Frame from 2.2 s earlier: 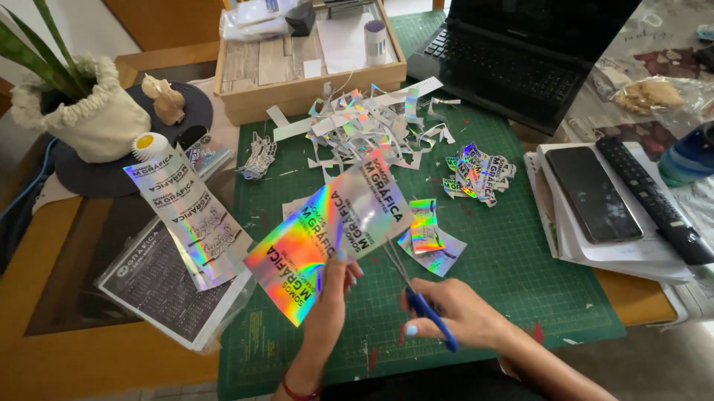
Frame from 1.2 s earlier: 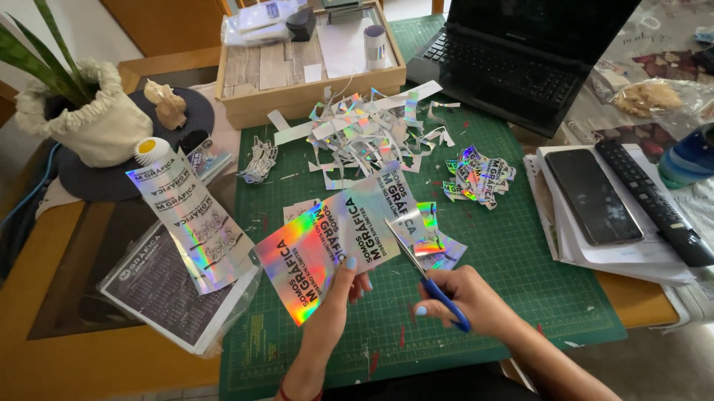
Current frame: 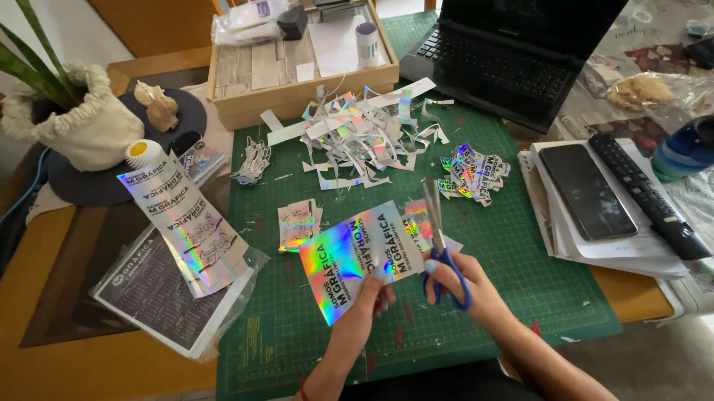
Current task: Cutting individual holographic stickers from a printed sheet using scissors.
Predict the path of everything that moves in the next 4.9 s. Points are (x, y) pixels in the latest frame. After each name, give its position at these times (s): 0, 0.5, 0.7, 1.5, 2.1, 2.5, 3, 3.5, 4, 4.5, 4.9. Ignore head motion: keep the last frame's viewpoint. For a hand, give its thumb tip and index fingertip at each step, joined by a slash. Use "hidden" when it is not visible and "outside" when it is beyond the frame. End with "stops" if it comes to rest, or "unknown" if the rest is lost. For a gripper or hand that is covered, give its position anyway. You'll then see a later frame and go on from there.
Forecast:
blue-handled scissors: (442, 252) (446, 247) (411, 295) (424, 275) (431, 266) (410, 295) (412, 293) (416, 287) (419, 286) (425, 281) (438, 266)
holographic sticker sheet with bold lettering: (360, 260) (357, 227) (345, 218) (388, 236) (382, 243) (362, 229) (365, 228) (382, 239) (388, 246) (387, 254) (405, 275)
left hand: (378, 271)/(392, 302) (344, 261)/(360, 282) (337, 255)/(355, 282) (374, 270)/(384, 305) (378, 269)/(384, 298) (368, 257)/(380, 284) (371, 258)/(385, 281) (382, 265)/(389, 295) (396, 271)/(404, 303) (405, 275)/(401, 309) (417, 293)/(409, 322)
right hand: (425, 266)/(417, 270) (430, 270)/(426, 279) (401, 322)/(404, 308) (407, 292)/(419, 299) (416, 280)/(421, 289) (402, 333)/(410, 319) (400, 322)/(415, 320) (404, 317)/(415, 317) (404, 308)/(412, 313) (407, 295)/(430, 324) (424, 285)/(421, 290)

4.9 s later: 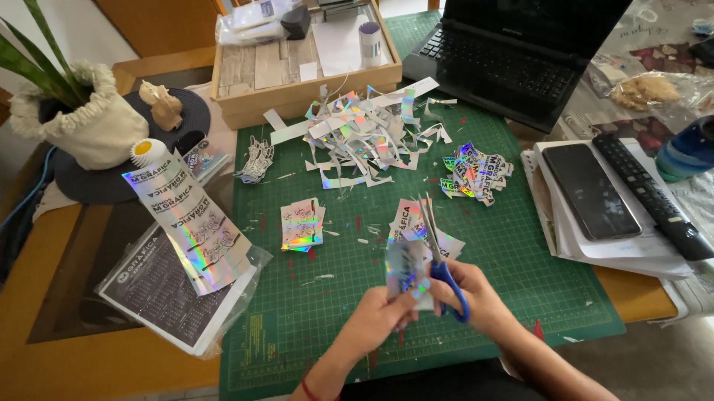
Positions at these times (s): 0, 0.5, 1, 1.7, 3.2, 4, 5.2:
blue-handled scissors: (441, 265) (462, 238) (431, 260) (446, 256) (307, 231) (395, 211) (382, 214)
holographic sticker sheet with bold lettering: (408, 273) (396, 241) stops
long holographic sticker strip: (189, 223) (189, 223) (189, 223) (178, 225) (106, 245) (183, 224) (187, 238)
left hand: (420, 291)/(412, 321) (396, 282)/(380, 256) (406, 296)/(395, 258) (175, 246)/(159, 246) (109, 303)/(110, 292) (230, 252)/(221, 230) (291, 215)/(291, 215)
right hand: (426, 284)/(424, 289) (444, 238)/(464, 224) (413, 268)/(420, 243) (426, 273)/(432, 242) (312, 244)/(313, 214) (410, 222)/(400, 204) (388, 232)/(388, 205)

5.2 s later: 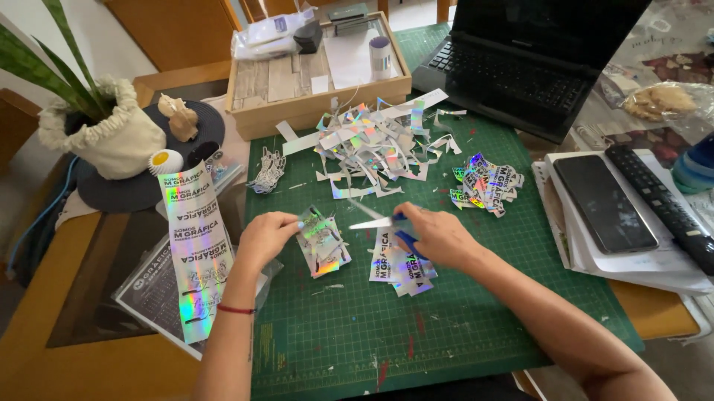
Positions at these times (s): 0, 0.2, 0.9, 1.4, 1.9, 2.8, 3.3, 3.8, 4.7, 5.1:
blue-handled scissors: (393, 224) (413, 210) (442, 201) (439, 198) (422, 218) (407, 233) (405, 232) (404, 235) stops
small holographic sticker with script lettering: (319, 232) (328, 212) (394, 194) (410, 212) (361, 178) (360, 177) (358, 177) (356, 178) (363, 175) (370, 177)
left hand: (302, 224)/(302, 224) (306, 210)/(307, 210) (388, 199)/(392, 213) (408, 227)/(401, 197) (365, 202)/(356, 169) (369, 204)/(356, 168) (365, 204)/(353, 167) (361, 203)/(353, 167) (359, 203)/(351, 165) (365, 207)/(356, 169)
right hand: (398, 241)/(398, 214) (398, 226)/(403, 197) (417, 213)/(426, 195) (432, 207)/(438, 188) (401, 239)/(406, 223) (390, 256)/(402, 256) (390, 258)/(403, 259) (389, 258)/(405, 262) (386, 264)/(396, 263) (386, 263)/(393, 262)

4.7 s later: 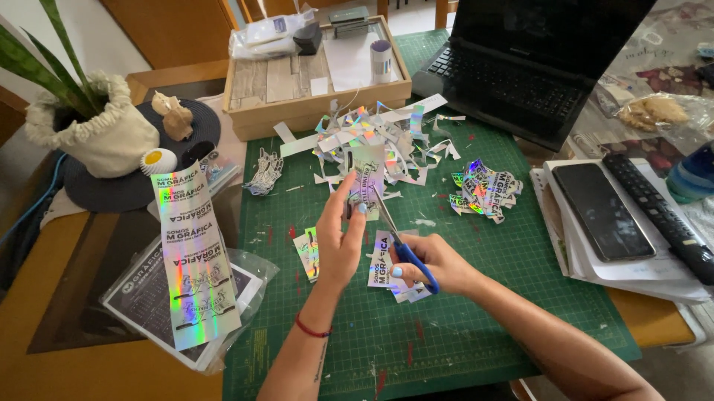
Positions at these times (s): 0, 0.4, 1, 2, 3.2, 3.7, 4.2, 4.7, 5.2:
blue-handled scissors: (399, 243) (399, 243) (399, 242) (403, 240) (397, 246) (398, 247) (412, 239) stops
small holographic sticker with script lettering: (366, 180) (373, 183) (373, 184) (380, 180) (397, 203) (397, 204) (399, 191) stops
left hand: (360, 209)/(353, 170) (365, 213)/(357, 175) (369, 215)/(360, 178) (361, 200)/(372, 216) (368, 205)/(364, 226) (366, 205)/(357, 230) (384, 219)/(386, 235) (392, 220)/(390, 243) (389, 219)/(386, 241)
right hand: (386, 271)/(395, 270) (385, 270)/(392, 269) (384, 267)/(393, 270) (388, 264)/(397, 268) (388, 275)/(398, 276) (386, 275)/(399, 277) (403, 267)/(396, 270) stops

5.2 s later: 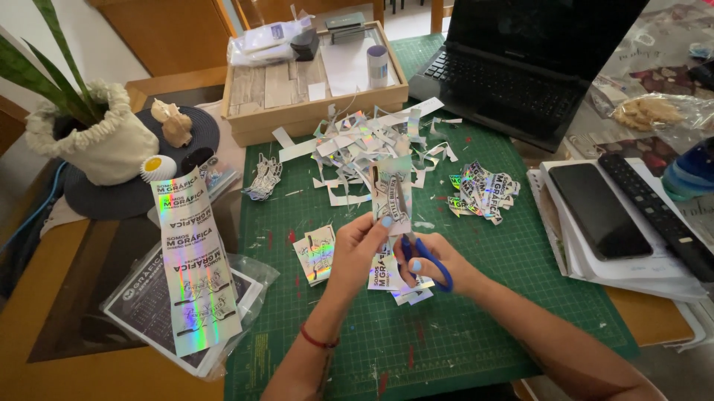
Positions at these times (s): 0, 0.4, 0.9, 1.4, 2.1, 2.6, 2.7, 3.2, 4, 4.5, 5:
small holographic sticker with script lettering: (393, 195) (390, 194) (378, 212) (394, 220) (394, 220) (399, 219) (399, 218) (395, 214) (387, 209) stops
left hand: (387, 222)/(385, 243) (387, 221)/(386, 243) (369, 218)/(372, 230) (392, 227)/(396, 237) (397, 223)/(400, 241) (401, 222)/(410, 243) (401, 221)/(410, 243) (401, 218)/(406, 230) (374, 218)/(382, 211) (373, 220)/(381, 223) (377, 221)/(377, 240)
right hand: (406, 266)/(401, 267) (398, 263)/(401, 268) (405, 271)/(418, 265) (410, 270)/(415, 279) (414, 271)/(406, 274) (394, 270)/(397, 273) (395, 265)/(400, 276) (398, 260)/(410, 280) (395, 259)/(405, 271) (392, 264)/(400, 267) (394, 264)/(395, 274)

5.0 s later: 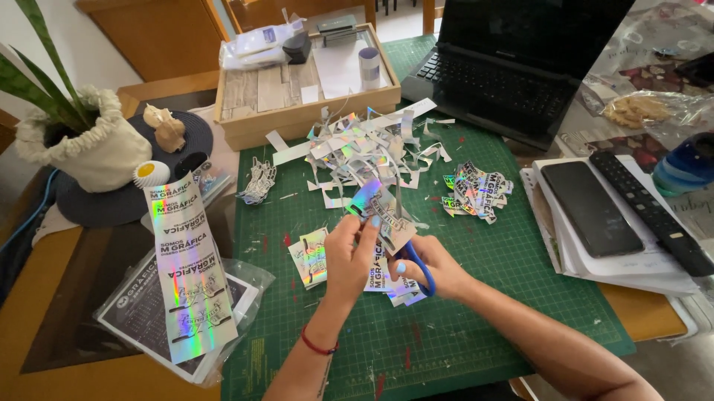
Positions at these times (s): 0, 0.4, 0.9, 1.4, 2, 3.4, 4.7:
left hand: (370, 222)/(371, 241) (369, 220)/(372, 239) (358, 213)/(361, 240) (360, 215)/(360, 239) (357, 217)/(358, 238) (372, 222)/(376, 239) (357, 216)/(361, 233)
right hand: (387, 265)/(389, 275) (392, 268)/(397, 268) (388, 272)/(394, 270) (388, 272)/(393, 270) (393, 277)/(401, 272) (390, 263)/(404, 272) (386, 274)/(400, 277)

